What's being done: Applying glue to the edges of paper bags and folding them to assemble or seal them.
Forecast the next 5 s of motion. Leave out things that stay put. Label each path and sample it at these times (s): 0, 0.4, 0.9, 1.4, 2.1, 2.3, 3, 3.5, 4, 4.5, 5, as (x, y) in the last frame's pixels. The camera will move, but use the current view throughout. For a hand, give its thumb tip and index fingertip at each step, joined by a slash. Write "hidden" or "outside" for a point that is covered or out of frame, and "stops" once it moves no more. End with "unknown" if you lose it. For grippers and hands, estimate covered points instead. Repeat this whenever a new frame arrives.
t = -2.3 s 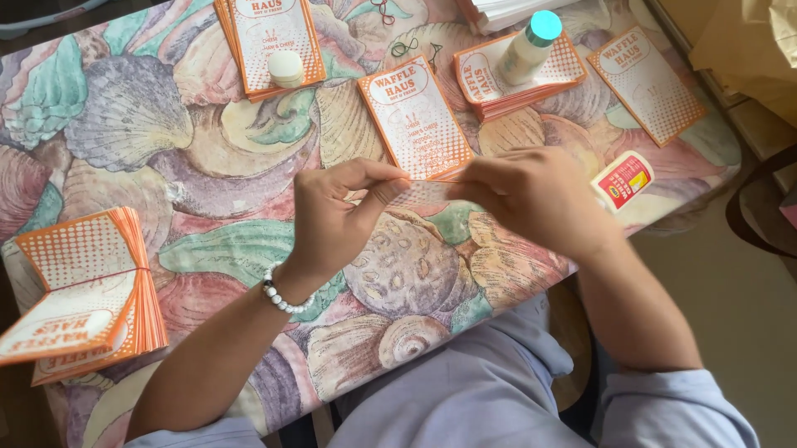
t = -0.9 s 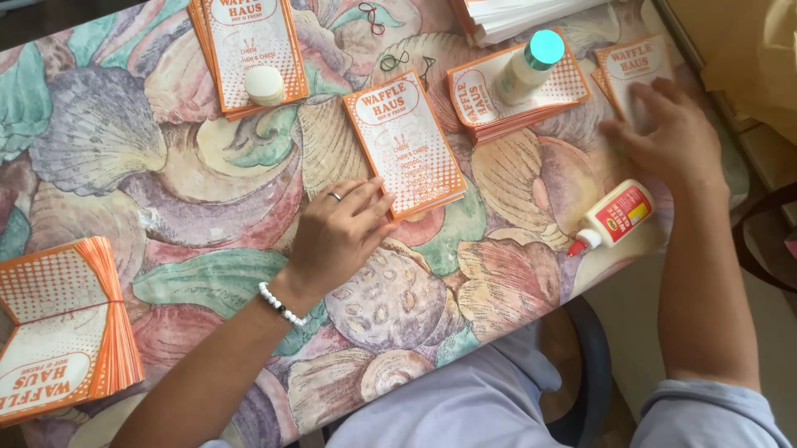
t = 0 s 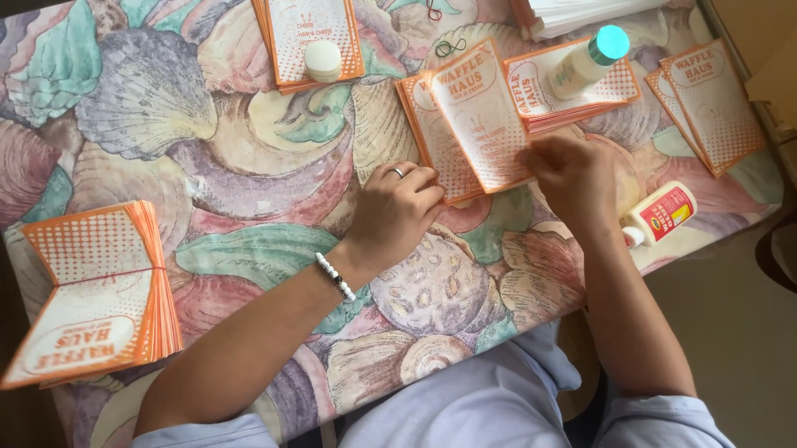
orange and white Waffle Haus paper bag: (479, 118) (573, 142) (546, 211) (545, 221) (554, 218) (552, 217) (547, 208) (550, 204) stops
white glue bottle with red nozzle: (659, 214) (659, 214) (659, 214) (658, 208) (623, 257) (628, 273) (594, 296) (607, 289) (618, 287) (620, 277) (623, 283)
left hand: (440, 205)/(441, 191) (464, 201)/(465, 174) (467, 253)/(487, 226) (477, 262)/(491, 245) (491, 268)/(486, 266) (497, 279)/(485, 269) (497, 306)/(515, 284) (496, 306)/(517, 285) (493, 308)/(517, 285) (492, 309)/(515, 284) (500, 319)/(511, 267)
right hand: (524, 156)/(526, 144) (585, 186)/(579, 187) (559, 254)/(568, 206) (639, 203)/(690, 190) (615, 248)/(620, 244) (611, 262)/(639, 257) (567, 285)/(597, 277) (590, 277)/(629, 270) (597, 275)/(636, 269) (604, 260)/(625, 255) (608, 269)/(649, 260)

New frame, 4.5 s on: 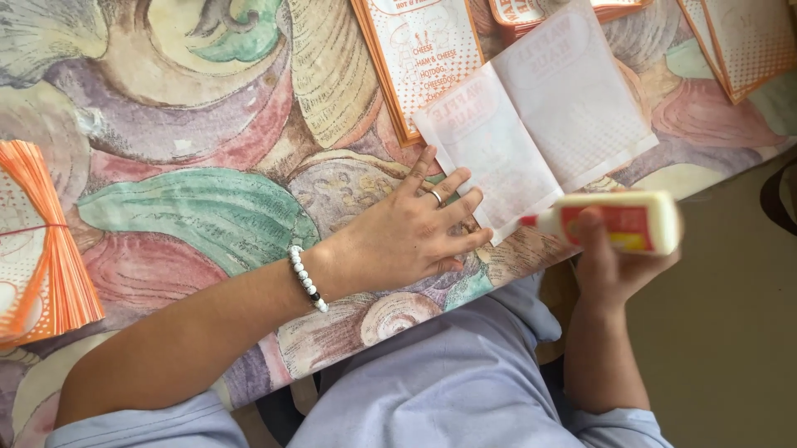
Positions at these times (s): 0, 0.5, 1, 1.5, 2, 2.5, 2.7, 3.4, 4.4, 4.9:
orange and white Waffle Haus paper bag: (529, 124) (529, 125) (529, 124) (531, 124) (531, 126) (517, 132) (521, 132) (519, 115) (502, 118) (502, 115)
white glue bottle with red nozzle: (610, 223) (614, 228) (662, 199) (600, 239) (597, 234) (737, 233) (747, 241) (626, 213) (569, 226) (614, 218)
left hand: (462, 262)/(489, 233) (470, 272)/(485, 213) (469, 267)/(483, 214) (466, 261)/(483, 213) (469, 262)/(485, 214) (467, 207)/(498, 196) (454, 188)/(499, 155) (492, 196)/(509, 171) (460, 220)/(487, 179) (461, 219)/(489, 178)
right hand: (594, 203)/(619, 197) (597, 213)/(645, 202) (658, 177)/(675, 186) (584, 226)/(605, 216) (580, 218)/(630, 193) (743, 218)/(744, 208) (755, 226)/(754, 215) (607, 190)/(627, 193) (560, 205)/(624, 192) (607, 194)/(638, 200)

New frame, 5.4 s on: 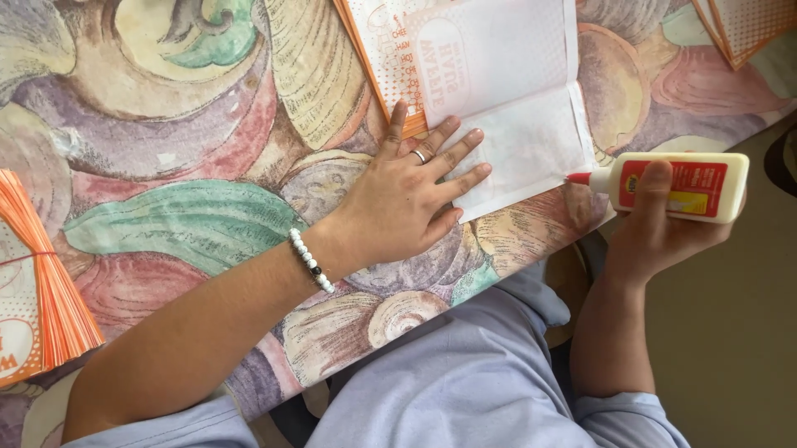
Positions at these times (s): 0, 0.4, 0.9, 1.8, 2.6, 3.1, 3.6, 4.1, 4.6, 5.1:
orange and white Waffle Haus paper bag: (502, 102) (506, 103) (502, 105) (505, 112) (515, 150) (505, 270) (513, 228) (528, 194) (540, 203) (533, 216)
white glue bottle with red nozzle: (671, 185) (687, 181) (701, 173) (710, 141) (704, 131) stops
left hand: (463, 213)/(490, 170) (467, 213)/(492, 171) (468, 213)/(490, 171) (464, 210)/(489, 180) (464, 231)/(463, 217) (435, 121)/(469, 163) (469, 186)/(426, 220) (468, 205)/(458, 222) (475, 201)/(484, 180) (474, 202)/(488, 192)
right hand: (666, 158)/(675, 168) (685, 155)/(694, 166) (696, 150)/(702, 165) (696, 120)/(699, 138) (557, 144)/(569, 77) (602, 207)/(541, 217) (718, 217)/(632, 55) (576, 191)/(664, 105) (582, 216)/(697, 130) (609, 217)/(765, 154)

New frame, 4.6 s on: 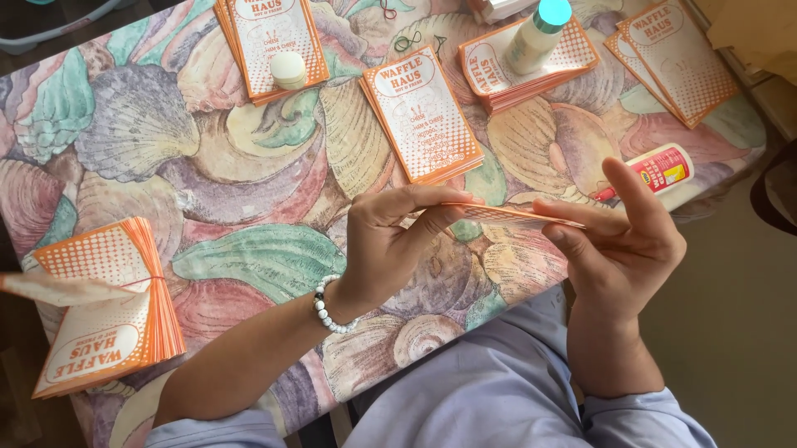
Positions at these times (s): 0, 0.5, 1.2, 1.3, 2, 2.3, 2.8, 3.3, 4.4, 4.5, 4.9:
orange and white Waffle Haus paper bag: (511, 217) (507, 224) (517, 225) (500, 225) (487, 219) (488, 258) (507, 213) (511, 207) (483, 226) (488, 225) (492, 219)
left hand: (461, 213)/(465, 199) (459, 212)/(466, 204) (469, 220)/(470, 212) (472, 221)/(474, 211) (414, 176)/(429, 170) (475, 224)/(476, 187) (442, 181)/(442, 180) (443, 188)/(442, 179) (441, 191)/(446, 187) (437, 187)/(441, 183) (427, 177)/(430, 173)
right hand: (549, 229)/(616, 163) (567, 227)/(653, 172) (514, 245)/(565, 179) (480, 236)/(501, 188) (499, 248)/(522, 176) (511, 269)/(492, 203) (573, 211)/(617, 163) (571, 199)/(612, 158) (508, 202)/(514, 203) (538, 204)/(542, 207) (674, 175)/(681, 175)

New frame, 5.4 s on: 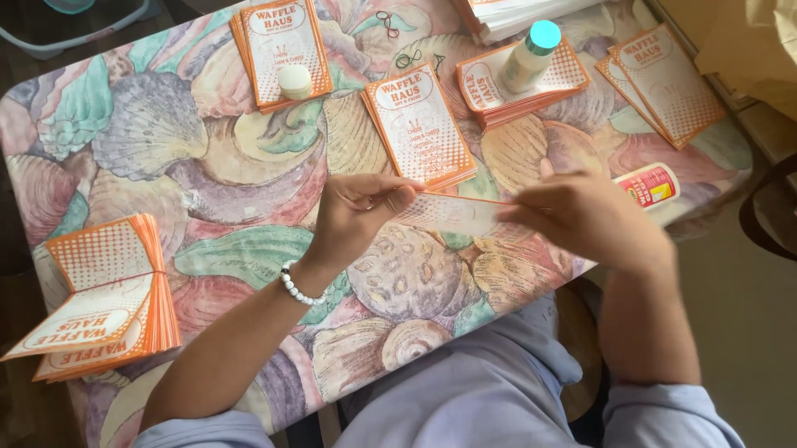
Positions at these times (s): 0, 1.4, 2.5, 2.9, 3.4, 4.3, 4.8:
orange and white Waffle Haus paper bag: (463, 214) (631, 70) (611, 102) stops
orange and white Waffle Haus paper bag: (420, 127) (420, 127) (486, 115) (466, 181) (496, 184) (494, 182) (495, 177)
white glue bottle with red nozzle: (643, 188) (643, 188) (643, 188) (643, 188) (643, 188) (716, 201) (556, 211)
left hand: (415, 195)/(420, 186) (377, 151)/(387, 158) (418, 195)/(421, 162) (444, 222)/(429, 214) (453, 255)/(462, 230) (461, 277)/(482, 248) (462, 247)/(452, 237)
right hand: (500, 219)/(550, 228) (617, 102)/(630, 103) (531, 139)/(526, 130) (449, 288)/(454, 223) (533, 219)/(540, 170) (699, 200)/(700, 189) (543, 218)/(552, 201)

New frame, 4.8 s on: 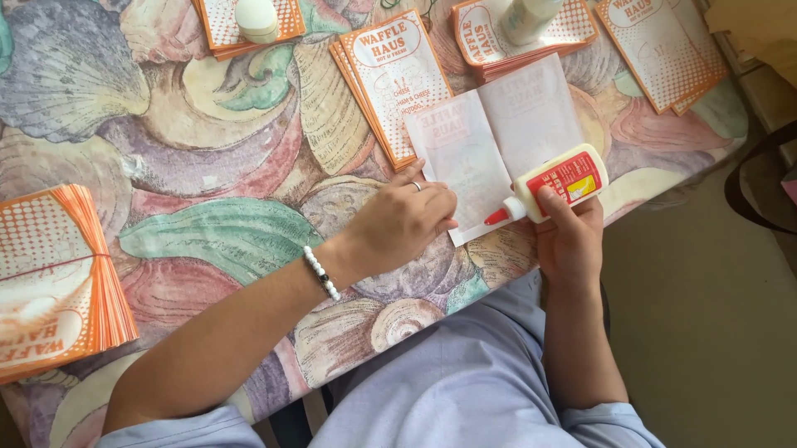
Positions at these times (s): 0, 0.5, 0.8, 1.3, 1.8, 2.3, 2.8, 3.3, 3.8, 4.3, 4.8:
white glue bottle with red nozzle: (557, 184) (539, 229) (533, 237) (528, 242) (534, 239) (553, 232) (582, 218) (586, 215) (615, 207) (690, 226) (648, 226)
left hand: (457, 224)/(445, 212) (438, 238)/(457, 234) (437, 241)/(457, 239) (437, 243)/(454, 239) (434, 240)/(458, 236) (440, 252)/(458, 241) (439, 254)/(456, 240) (440, 252)/(455, 225) (435, 227)/(440, 223) (470, 235)/(490, 204) (465, 236)/(480, 227)
right hand: (543, 192)/(552, 174) (498, 232)/(532, 206) (497, 232)/(528, 215) (496, 233)/(520, 230) (507, 223)/(532, 223) (531, 216)/(553, 219) (564, 199)/(582, 205) (570, 195)/(583, 198) (602, 187)/(608, 197) (674, 209)/(674, 206) (631, 212)/(641, 205)

